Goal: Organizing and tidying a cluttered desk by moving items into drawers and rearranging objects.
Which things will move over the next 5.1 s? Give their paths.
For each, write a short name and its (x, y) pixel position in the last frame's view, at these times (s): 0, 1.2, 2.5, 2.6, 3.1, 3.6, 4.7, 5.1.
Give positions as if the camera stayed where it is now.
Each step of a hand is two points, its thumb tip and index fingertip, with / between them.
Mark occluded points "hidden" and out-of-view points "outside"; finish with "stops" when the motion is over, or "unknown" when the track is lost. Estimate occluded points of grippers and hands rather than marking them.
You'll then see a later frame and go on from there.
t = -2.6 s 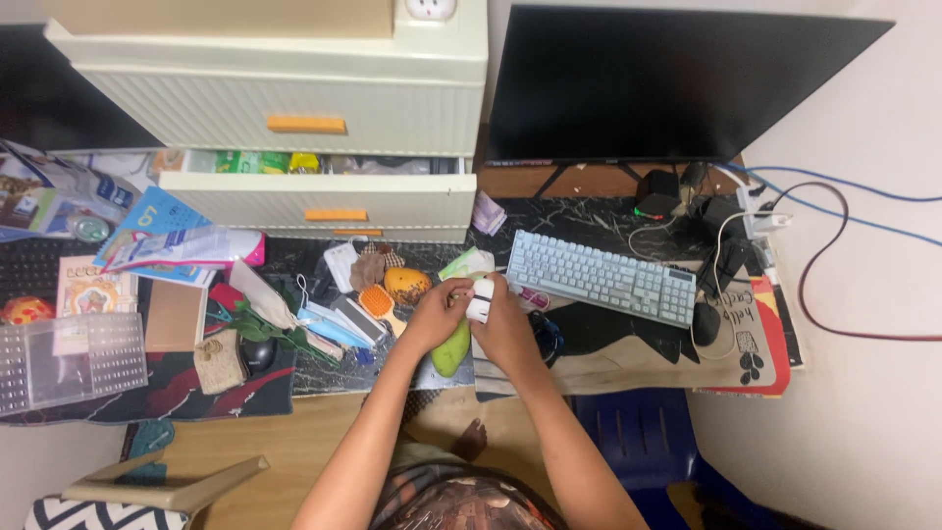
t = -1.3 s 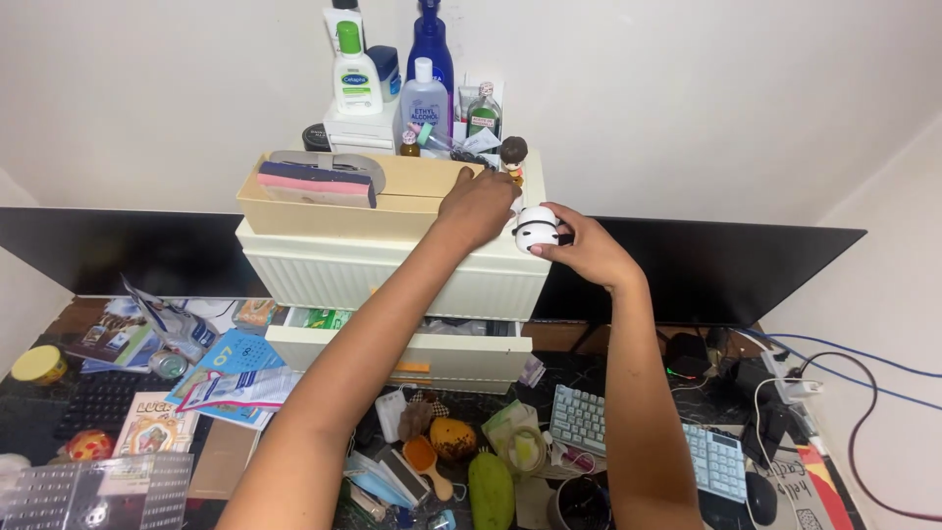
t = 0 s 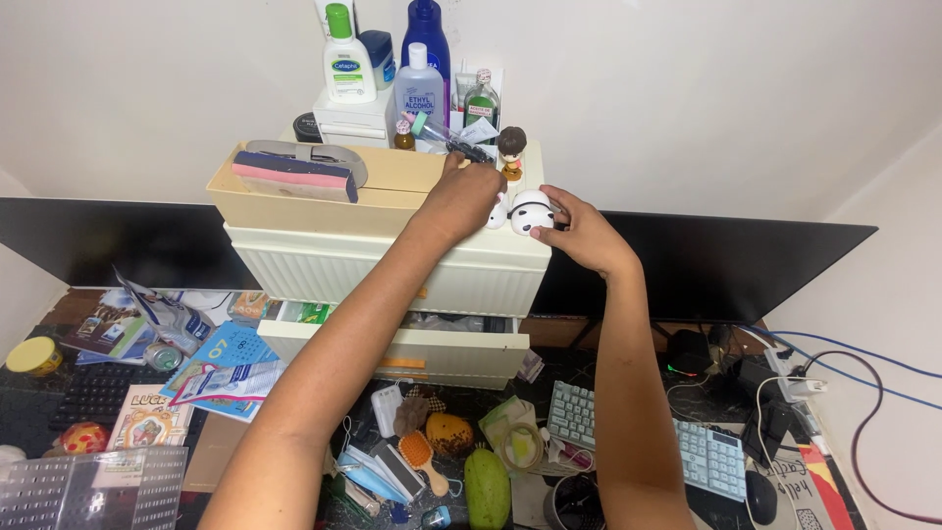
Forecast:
left hand: (489, 196)/(500, 196) (485, 326)/(492, 320) (328, 381)/(333, 376) (329, 382)/(332, 377) (361, 404)/(364, 397) (331, 418)/(335, 414) (378, 440)/(384, 432) (375, 460)/(397, 442)
right hand: (529, 234)/(543, 189) (550, 317)/(544, 339) (364, 380)/(376, 394) (364, 381)/(377, 394) (405, 407)/(403, 403) (403, 427)/(403, 416) (459, 444)/(466, 426) (425, 464)/(421, 448)

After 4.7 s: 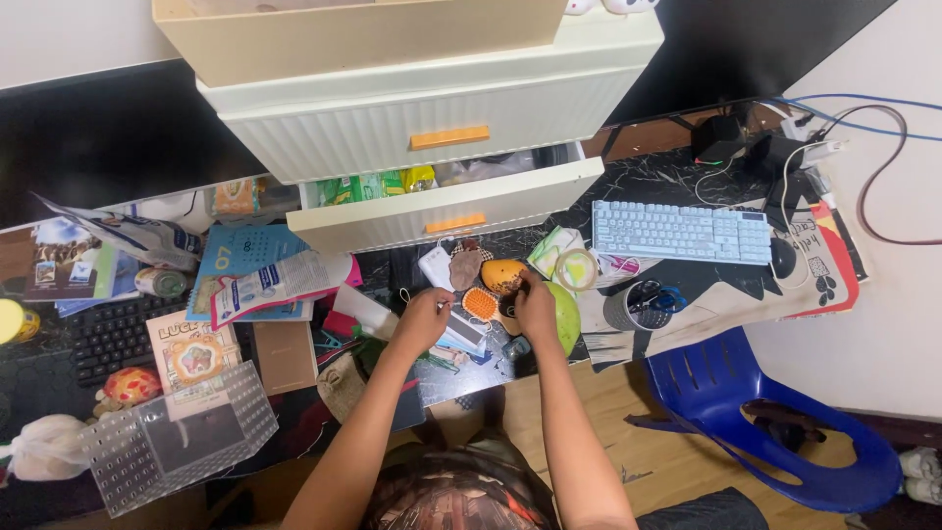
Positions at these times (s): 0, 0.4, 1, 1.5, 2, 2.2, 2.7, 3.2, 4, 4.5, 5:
small dark blue item: (478, 344) (478, 344) (478, 344) (478, 344) (548, 313) (620, 308) hidden hidden hidden hidden hidden
small light blue gadget: (517, 349) (517, 349) (517, 349) (517, 349) (517, 349) (517, 349) (517, 349) (518, 348) (561, 297) (643, 305) (648, 321)
left hand: (448, 306)/(450, 298) (444, 326)/(460, 305) (449, 318)/(456, 300) (454, 317)/(455, 311) (514, 314)/(520, 306) (565, 310)/(571, 303) (623, 314)/(624, 307) (512, 315)/(508, 305) (553, 304)/(554, 297) (626, 300)/(624, 290) (540, 311)/(538, 302)
right hand: (525, 291)/(526, 273) (489, 318)/(481, 305) (489, 323)/(488, 319) (476, 353)/(481, 336) (556, 318)/(559, 305) (624, 309)/(631, 298) (647, 296)/(649, 285) (529, 353)/(516, 336) (570, 305)/(568, 290) (664, 297)/(667, 283) (572, 307)/(566, 295)

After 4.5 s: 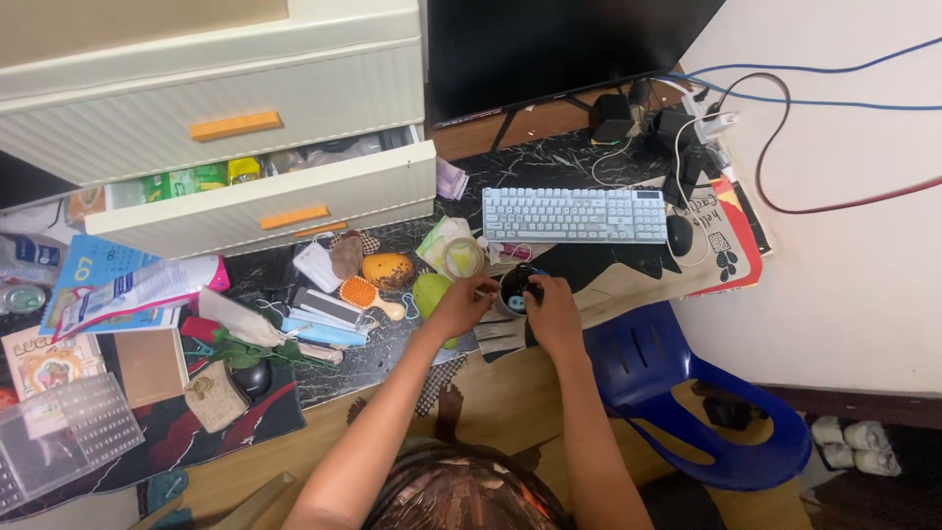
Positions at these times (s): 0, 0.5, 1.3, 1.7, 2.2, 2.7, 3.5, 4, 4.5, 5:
blue face mask: (324, 331) (324, 331) (320, 334) (330, 331) (295, 294) (354, 292) (331, 340) (322, 337) stops
flat wooden stick: (321, 353) (321, 353) (344, 331) (356, 320) (358, 274) (401, 271) (336, 315) (330, 322) (325, 319) (337, 329)
orange wooden hairbrush: (362, 294) (362, 294) (362, 294) (362, 294) (362, 294) (362, 294) (362, 294) (362, 294) (369, 308) (425, 264)
left hand: (495, 297)/(497, 287) (413, 311)/(415, 302) (336, 347)/(332, 331) (347, 345)/(347, 329) (279, 282)/(290, 266) (341, 270)/(354, 258) (347, 322)/(347, 322) (348, 333)/(331, 326) (340, 327)/(324, 319) (427, 275)/(419, 257)
right hand: (527, 293)/(533, 279) (439, 306)/(438, 294) (373, 335)/(372, 324) (359, 320)/(365, 311) (373, 249)/(361, 252) (403, 241)/(380, 250) (342, 302)/(342, 295) (379, 313)/(374, 286) (379, 327)/(379, 298) (429, 290)/(444, 261)

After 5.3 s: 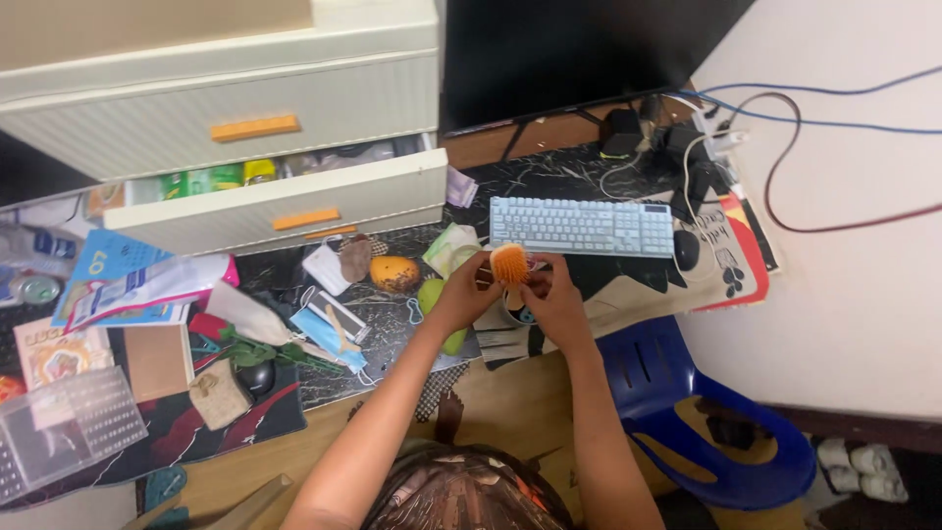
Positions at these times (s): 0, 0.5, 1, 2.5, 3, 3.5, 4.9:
orange wooden hairbrush: (509, 266) (527, 285) (510, 300) (508, 311) stops
bunch of red roses with white wrap: (243, 331) (243, 331) (243, 331) (244, 333) (247, 325) (262, 324) (374, 262)
left hand: (505, 284)/(501, 259) (511, 307)/(510, 278) (510, 312)/(500, 279) (231, 333)/(180, 332) (250, 324)/(246, 325) (254, 325)/(266, 326) (367, 297)/(373, 275)
right hand: (521, 286)/(534, 259) (530, 294)/(533, 271) (521, 292)/(526, 277) (259, 332)/(254, 326) (253, 350)/(261, 314) (279, 358)/(295, 345) (382, 311)/(380, 287)

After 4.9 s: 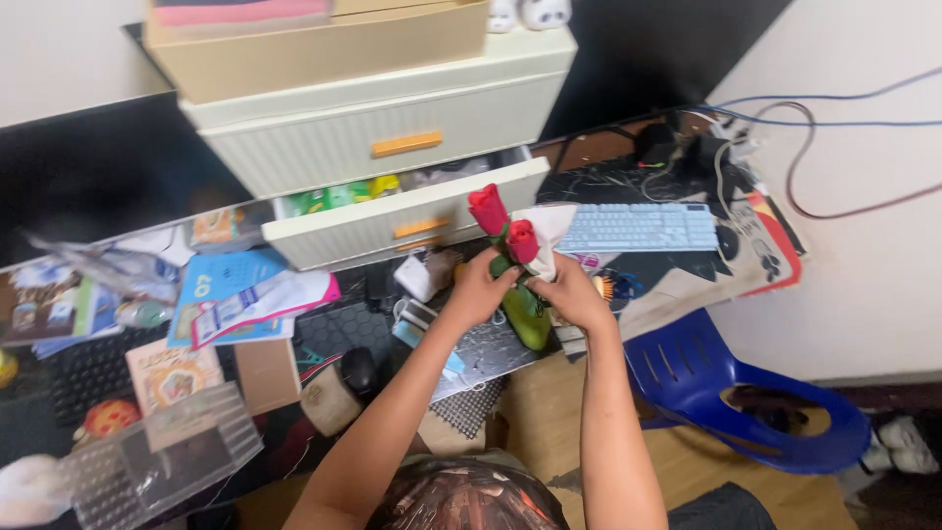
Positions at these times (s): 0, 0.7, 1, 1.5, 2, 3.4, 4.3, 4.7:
bunch of red roses with white wrap: (517, 241) (669, 253) (653, 260) (662, 259) (654, 266) (659, 267) (638, 267) (632, 252)
left hand: (518, 270)/(518, 252) (638, 268)/(636, 254) (630, 278)/(623, 271) (639, 283)/(636, 272) (630, 281)/(626, 278) (619, 280)/(611, 273) (617, 312)/(591, 279) (616, 320)/(584, 263)
right hand: (528, 283)/(523, 263) (643, 285)/(643, 274) (637, 290)/(635, 289) (633, 288)/(633, 285) (639, 288)/(644, 292) (657, 285)/(681, 268) (620, 301)/(612, 297) (629, 280)/(621, 284)

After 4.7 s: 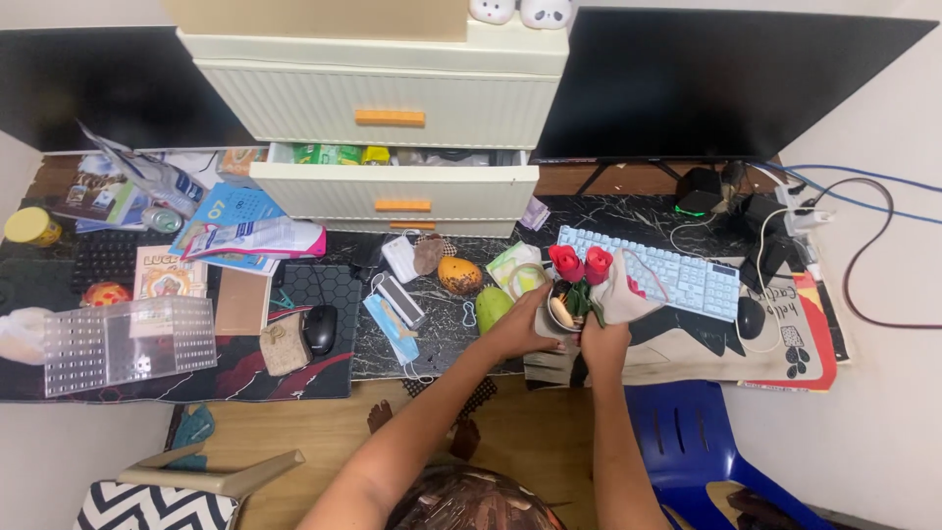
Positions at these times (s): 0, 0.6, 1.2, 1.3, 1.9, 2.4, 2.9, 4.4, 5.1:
orange wooden hairbrush: (561, 312) (456, 284) (305, 270) (277, 271) (84, 288) outside outside outside outside
bunch of red roses with white wrap: (595, 281) (477, 235) (304, 213) (274, 212) (43, 226) outside outside outside outside
round pen holder cup: (562, 317) (460, 286) (306, 272) (278, 271) (82, 289) outside outside outside outside
left hand: (561, 348)/(547, 280) (479, 301)/(434, 244) (327, 279)/(267, 238) (298, 279)/(233, 237) (102, 293)/(22, 266) (26, 288)/outside outside outside outside
right hand: (591, 311)/(585, 313) (483, 272)/(488, 252) (327, 250)/(331, 231) (303, 249)/(308, 234) (97, 262)/(111, 262) (26, 252)/(38, 240) (26, 231)/(36, 221) outside outside

